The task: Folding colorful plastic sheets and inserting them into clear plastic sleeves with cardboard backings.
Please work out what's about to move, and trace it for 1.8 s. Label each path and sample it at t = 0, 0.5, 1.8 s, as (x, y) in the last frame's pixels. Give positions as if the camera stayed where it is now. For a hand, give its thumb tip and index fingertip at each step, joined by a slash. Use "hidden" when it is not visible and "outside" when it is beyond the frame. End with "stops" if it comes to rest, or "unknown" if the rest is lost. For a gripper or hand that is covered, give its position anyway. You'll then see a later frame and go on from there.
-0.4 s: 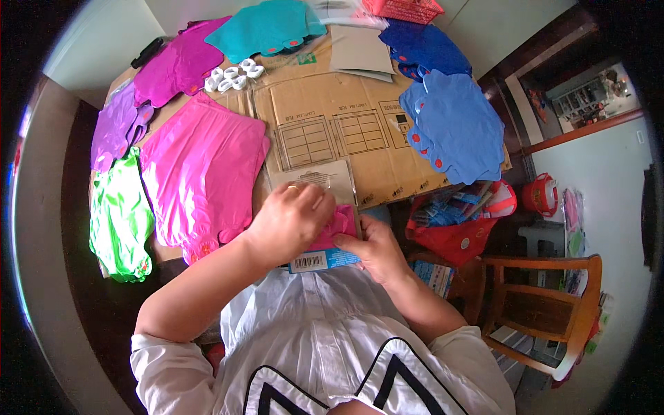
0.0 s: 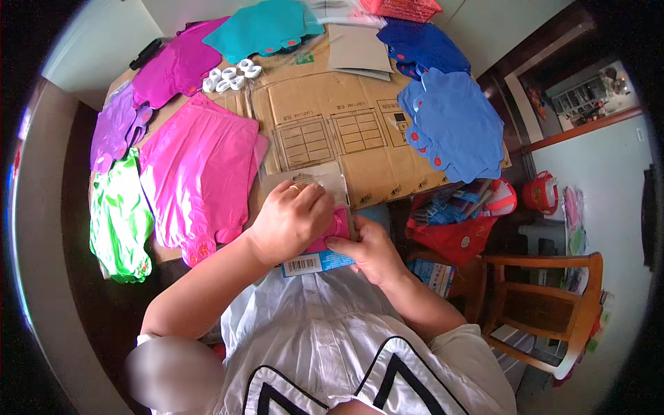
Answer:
clear sleeve with cardboard backing and folded pink sheet: (314, 218) (318, 211) (316, 195)
left hand: (326, 217)/(324, 206) (302, 229)/(316, 205) (297, 228)/(321, 225)
right hand: (329, 240)/(335, 234) (334, 232)/(337, 227) (344, 237)/(337, 223)

